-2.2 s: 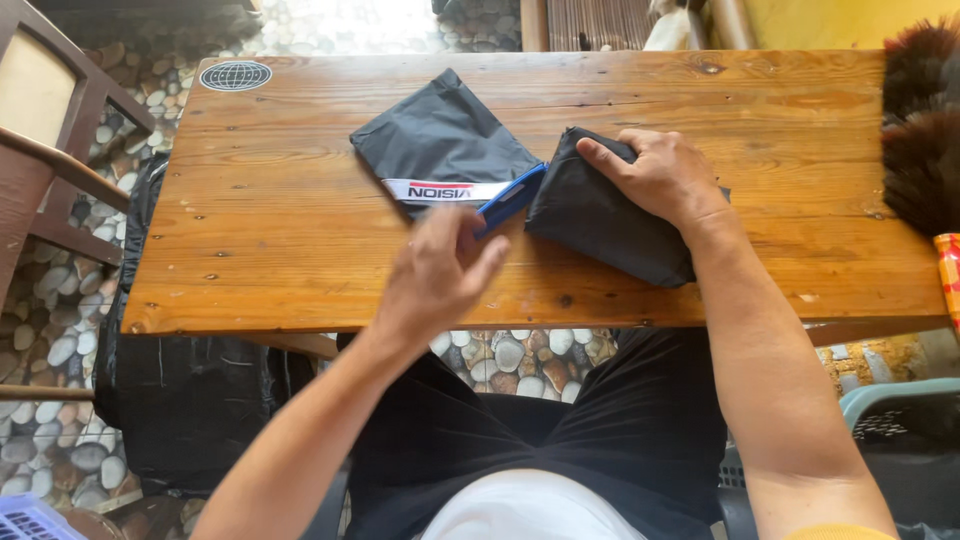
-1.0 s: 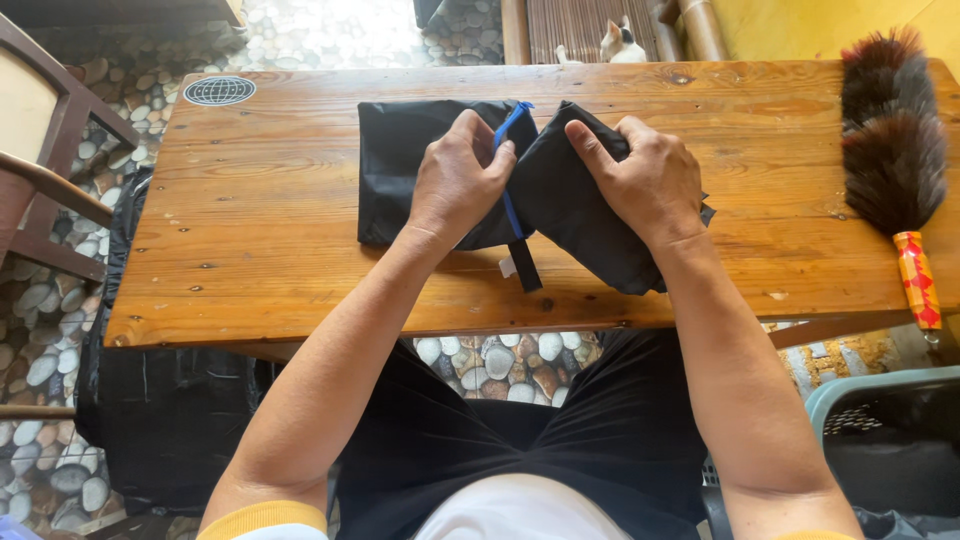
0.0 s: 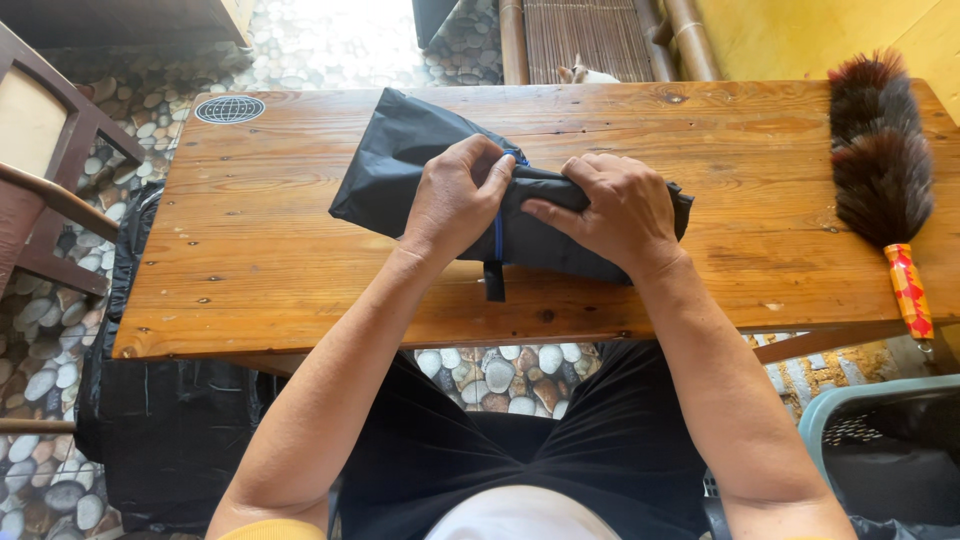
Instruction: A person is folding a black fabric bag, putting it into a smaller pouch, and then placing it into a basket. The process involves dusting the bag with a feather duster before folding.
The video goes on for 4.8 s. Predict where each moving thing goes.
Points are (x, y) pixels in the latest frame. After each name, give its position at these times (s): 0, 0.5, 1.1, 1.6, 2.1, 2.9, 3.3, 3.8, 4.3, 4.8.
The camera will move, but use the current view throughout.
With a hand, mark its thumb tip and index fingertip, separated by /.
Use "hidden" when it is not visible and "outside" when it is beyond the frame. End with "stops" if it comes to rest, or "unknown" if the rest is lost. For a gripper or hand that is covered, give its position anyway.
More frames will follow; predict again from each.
dark VISION pouch with blue zipper: (415, 168) (415, 160) (423, 159) (454, 194) (509, 108) (599, 172) (611, 191) (557, 176) (531, 191) (524, 192)
folded black fabric bag: (585, 225) (583, 221) (592, 221) (598, 231) (598, 242) hidden hidden (580, 252) (610, 210) (607, 204)
left hand: (506, 156)/(510, 163) (528, 180)/(519, 178) (519, 190)/(526, 178) (541, 212)/(556, 135) (536, 223)/(455, 173) (590, 275)/(551, 227) (583, 286)/(551, 235) (565, 225)/(517, 205) (561, 224)/(550, 249) (575, 242)/(584, 261)
right hand: (528, 204)/(574, 187) (522, 197)/(568, 182) (557, 164)/(585, 173) (545, 180)/(569, 144) (640, 133)/(631, 146) (631, 229)/(616, 208) (598, 270)/(620, 214) (595, 211)/(608, 205) (578, 232)/(629, 191) (580, 223)/(601, 198)

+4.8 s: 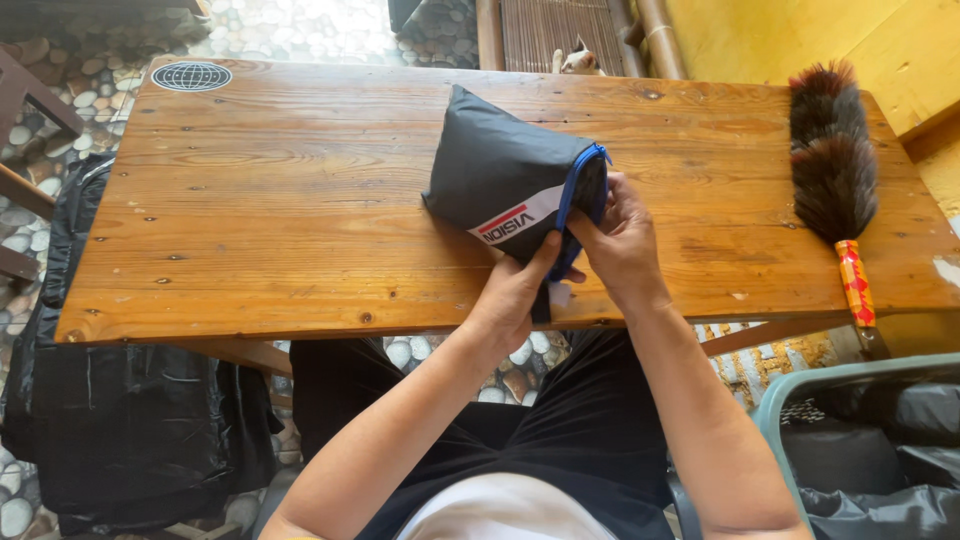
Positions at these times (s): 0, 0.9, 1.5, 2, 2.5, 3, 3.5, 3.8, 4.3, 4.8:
dark VISION pouch with blue zipper: (510, 177) (532, 206) (526, 205) (514, 212) (521, 218) (527, 222) (523, 226) (525, 225) (519, 223) (514, 222)
folded black fabric bag: (591, 192) (576, 180) (572, 163) (552, 180) (557, 183) (564, 195) (555, 191) (550, 189) (541, 186) hidden
left hand: (560, 229)/(566, 249) (557, 224)/(550, 149) (546, 228)/(529, 153) (545, 249)/(527, 146) (542, 263)/(529, 168) (549, 256)/(543, 174) (550, 250)/(544, 177) (550, 240)/(542, 181) (541, 237)/(524, 182) (548, 238)/(537, 184)
right hand: (563, 211)/(585, 186) (592, 180)/(587, 171) (544, 215)/(550, 186) (556, 211)/(548, 211) (556, 219)/(548, 207) (559, 210)/(565, 211) (554, 204)/(551, 212) (564, 219)/(561, 206) (550, 233)/(547, 203) (542, 233)/(526, 208)

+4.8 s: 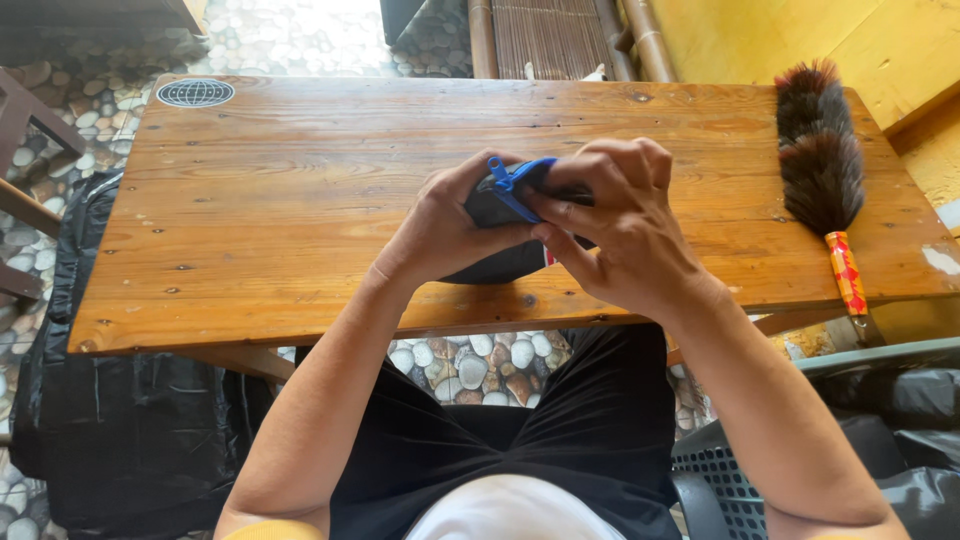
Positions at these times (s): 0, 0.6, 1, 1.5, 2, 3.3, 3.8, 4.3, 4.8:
dark VISION pouch with blue zipper: (510, 220) (508, 223) (512, 224) (512, 225) (498, 236) (501, 216) (503, 232) (491, 246) (491, 231)
folded black fabric bag: hidden hidden hidden hidden hidden (560, 172) (530, 199) (526, 194) (522, 188)
left hand: (543, 236)/(531, 184) (532, 235)/(524, 173) (518, 193)/(517, 158) (515, 186)/(518, 161) (508, 182)/(511, 181) (466, 168)/(485, 155) (510, 232)/(500, 173) (504, 244)/(505, 191) (502, 230)/(505, 194)
right hand: (537, 229)/(521, 207) (533, 200)/(524, 193) (538, 192)/(544, 165) (537, 192)/(525, 159) (492, 168)/(503, 164) (561, 205)/(558, 174) (546, 222)/(548, 216) (526, 240)/(514, 204) (527, 233)/(520, 206)

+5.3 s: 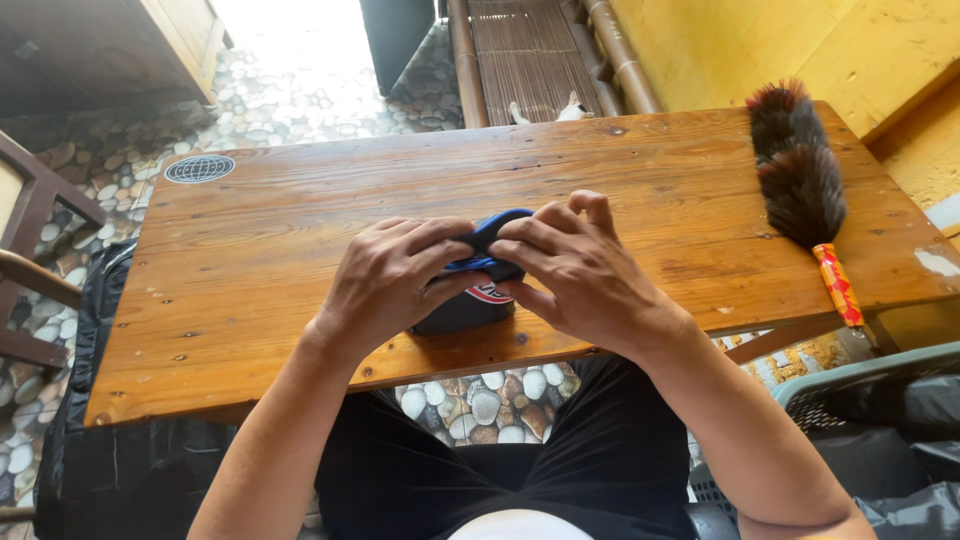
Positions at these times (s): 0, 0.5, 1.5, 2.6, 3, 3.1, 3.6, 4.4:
dark VISION pouch with blue zipper: (473, 280) (478, 289) (466, 287) (457, 288) (451, 290) (450, 290) (448, 290) (436, 298)
left hand: (483, 272)/(465, 260) (480, 276)/(468, 271) (476, 279)/(464, 226) (463, 287)/(459, 243) (463, 271)/(458, 243) stops
right hand: (497, 285)/(490, 251) (495, 281)/(505, 269) (503, 256)/(518, 260) (490, 269)/(490, 259) (488, 266)/(480, 253) (489, 266)/(477, 256) (479, 271)/(481, 265) (459, 281)/(451, 251)

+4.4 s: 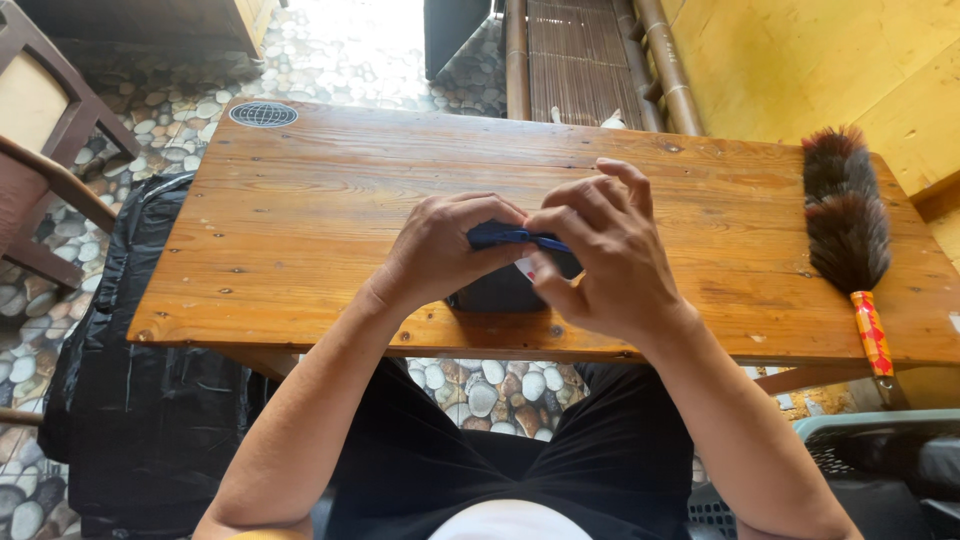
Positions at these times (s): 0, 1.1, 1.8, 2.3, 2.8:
dark VISION pouch with blue zipper: (502, 270) (504, 272) (514, 259) (561, 190) (545, 202)
left hand: (528, 252)/(530, 226) (524, 249)/(520, 226) (517, 244)/(509, 214) (504, 186)/(483, 158) (515, 166)/(500, 178)
right hand: (531, 257)/(528, 227) (537, 243)/(538, 230) (623, 234)/(612, 212) (611, 211)/(618, 196) (582, 199)/(597, 207)

